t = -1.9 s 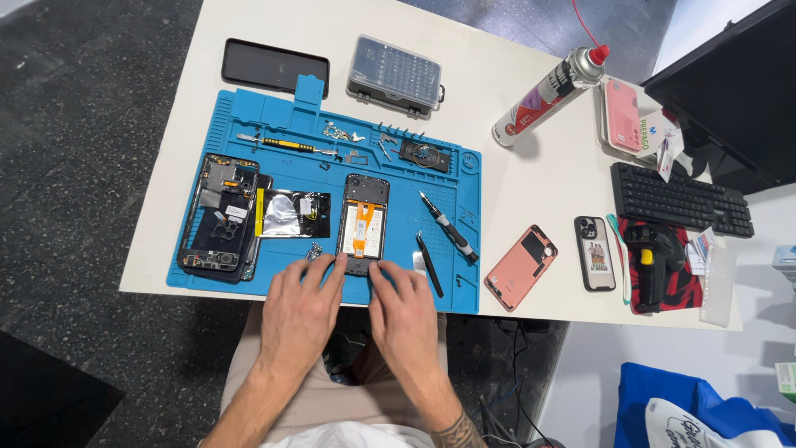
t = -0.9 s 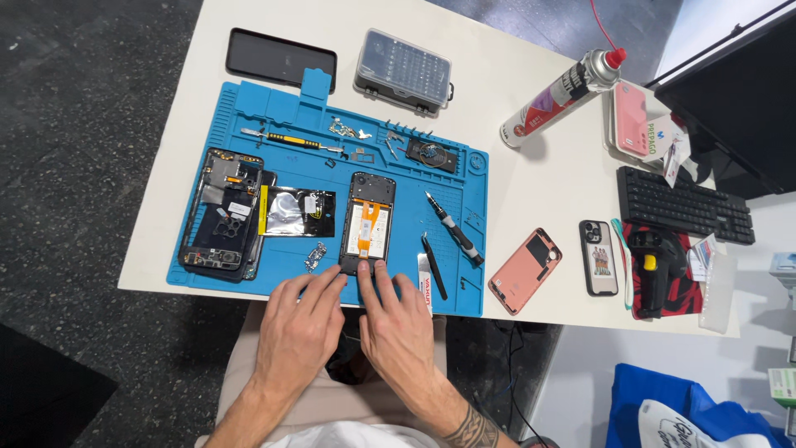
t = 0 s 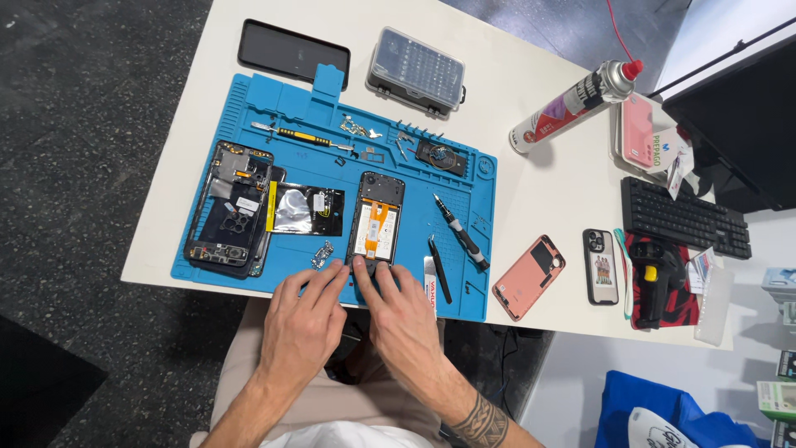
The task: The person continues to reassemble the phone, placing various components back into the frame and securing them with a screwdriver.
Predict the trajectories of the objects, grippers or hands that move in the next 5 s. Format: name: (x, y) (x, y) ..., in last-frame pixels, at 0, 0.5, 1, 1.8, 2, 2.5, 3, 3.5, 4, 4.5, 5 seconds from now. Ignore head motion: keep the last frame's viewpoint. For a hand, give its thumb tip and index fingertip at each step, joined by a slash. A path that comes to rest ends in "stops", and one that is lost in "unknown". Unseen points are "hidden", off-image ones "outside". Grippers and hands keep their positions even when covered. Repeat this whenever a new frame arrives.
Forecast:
left hand: (332, 297)/(345, 268) (330, 298)/(344, 275) (331, 296)/(343, 269) (338, 301)/(352, 269) (341, 301)/(354, 268) (337, 303)/(352, 271) (345, 298)/(358, 268) (328, 296)/(345, 275) (330, 298)/(345, 281) (325, 294)/(343, 288) (324, 288)/(338, 293)
right hand: (378, 298)/(359, 258) (375, 294)/(352, 256) (375, 302)/(356, 264) (404, 311)/(382, 274) (405, 310)/(383, 275) (398, 302)/(372, 272) (407, 302)/(383, 266) (397, 300)/(378, 264) (378, 305)/(354, 261) (371, 298)/(353, 265) (396, 286)/(370, 270)

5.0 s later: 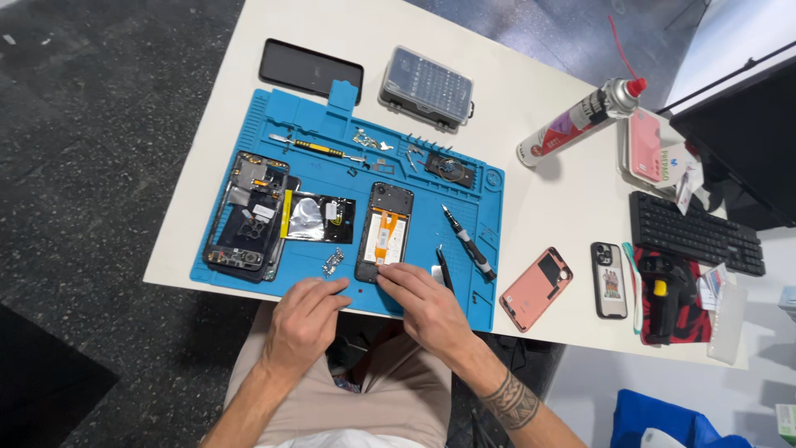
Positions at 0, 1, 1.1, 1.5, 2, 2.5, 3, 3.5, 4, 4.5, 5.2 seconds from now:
black and silver precision screwdriver: (469, 243) (469, 243) (469, 243) (489, 251) (497, 248) (496, 242) (495, 269) (483, 308) (479, 317) (471, 318) (469, 315)
left hand: (333, 295)/(347, 300) (387, 322)/(393, 283) (394, 321)/(393, 279) (398, 302)/(395, 276) (397, 298)/(394, 275) (393, 288)/(393, 276) (412, 289)/(415, 266) (414, 300)/(417, 297) (407, 309)/(410, 305) (404, 312)/(408, 307) (403, 315)/(402, 283)
right hand: (403, 295)/(379, 278) (460, 283)/(461, 282) (467, 277)/(473, 268) (497, 264)/(497, 261) (467, 244)/(470, 240) (470, 227)/(471, 232) (466, 257)/(469, 265) (452, 293)/(453, 301) (442, 303)/(449, 311) (436, 301)/(444, 311) (435, 301)/(442, 311)

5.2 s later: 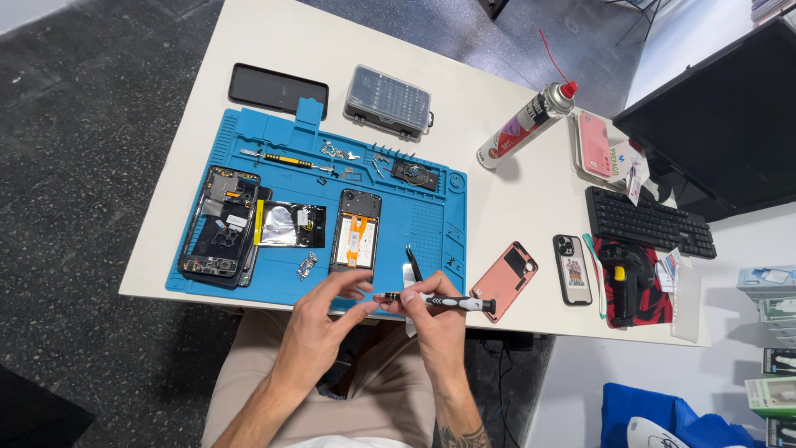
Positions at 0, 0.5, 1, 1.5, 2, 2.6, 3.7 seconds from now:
black and silver precision screwdriver: (437, 300) (411, 269) (395, 258) (372, 249) (385, 258) stops
left hand: (375, 305)/(373, 276) (314, 295)/(320, 295) (314, 288)/(312, 287) (372, 262)/(372, 218) (327, 248)/(322, 246) (295, 269)/(296, 272) (296, 269)/(299, 273)
right hand: (404, 289)/(412, 299) (379, 268)/(392, 280) (363, 262)/(378, 272) (362, 283)/(370, 267) (382, 266)/(382, 247) (375, 251)/(391, 251) (378, 248)/(395, 252)

